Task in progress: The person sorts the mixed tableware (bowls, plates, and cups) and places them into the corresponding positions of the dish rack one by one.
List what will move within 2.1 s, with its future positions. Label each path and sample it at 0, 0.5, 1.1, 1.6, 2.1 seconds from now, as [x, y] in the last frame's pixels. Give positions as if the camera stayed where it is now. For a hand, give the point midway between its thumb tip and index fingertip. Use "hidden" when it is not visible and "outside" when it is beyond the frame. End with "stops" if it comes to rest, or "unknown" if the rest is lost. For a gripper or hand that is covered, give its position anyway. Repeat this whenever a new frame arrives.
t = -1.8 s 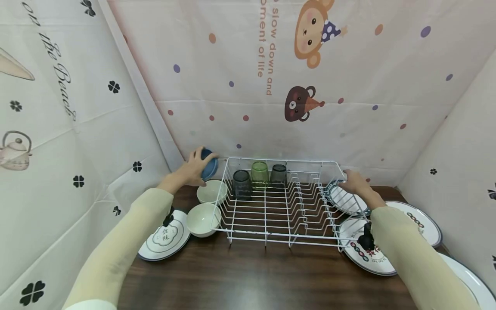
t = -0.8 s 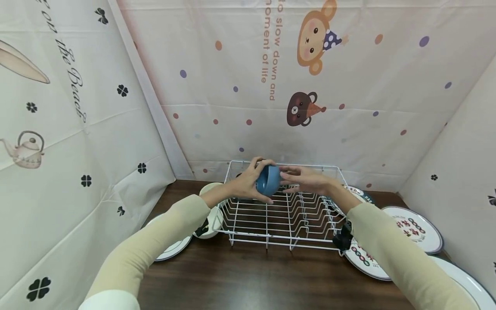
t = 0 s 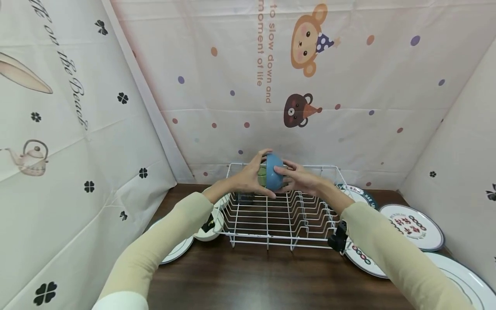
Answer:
blue bowl: [274, 172] [279, 173] [275, 187] [273, 201] [273, 204]
left hand: [275, 173] [234, 171] [225, 188] stops
right hand: [279, 164] [283, 165] [274, 180] [269, 193] [269, 197]

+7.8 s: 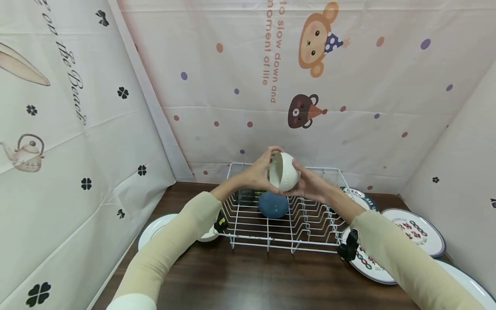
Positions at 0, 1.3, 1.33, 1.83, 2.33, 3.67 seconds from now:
white bowl: [284, 171] [264, 194] [263, 195] [254, 210] [250, 213] [244, 216]
left hand: [284, 171] [226, 186] stops
right hand: [290, 160] [261, 186] [260, 187] [249, 210] [245, 216] [239, 220]

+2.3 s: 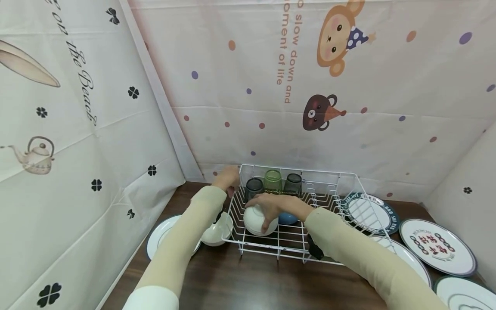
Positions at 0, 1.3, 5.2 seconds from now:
white bowl: [218, 230] [218, 230] [228, 184]
right hand: [255, 222] [249, 225] [370, 196]

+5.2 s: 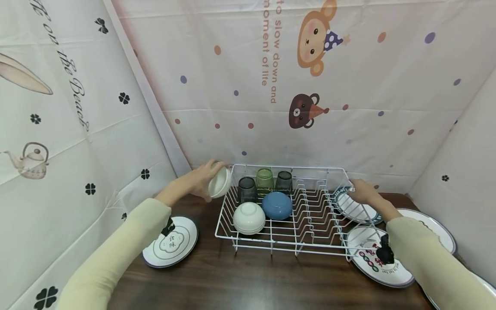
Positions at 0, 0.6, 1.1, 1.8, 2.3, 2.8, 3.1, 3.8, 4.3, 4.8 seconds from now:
white bowl: [219, 182] [263, 168] [276, 169] [287, 174] [283, 200] [278, 226] [278, 232] stops
left hand: [221, 184] [263, 170] [275, 170] [267, 170] [230, 183] [227, 186] stops
right hand: [353, 187] [295, 165] [284, 160] [288, 164] [279, 194] [273, 229] [274, 235] [275, 238] [275, 240] [274, 233]

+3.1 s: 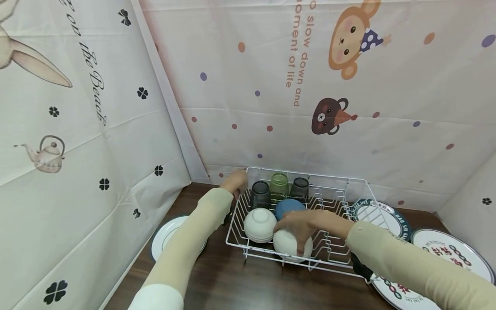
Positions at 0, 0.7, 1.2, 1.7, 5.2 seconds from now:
white plate with dark rim and central emblem: [171, 238] [171, 238] [171, 238] [171, 238] [238, 153]
left hand: [241, 192] [242, 190] [242, 192] [242, 192] [215, 142]
right hand: [290, 247] [290, 251] [290, 253] [290, 245] [371, 191]

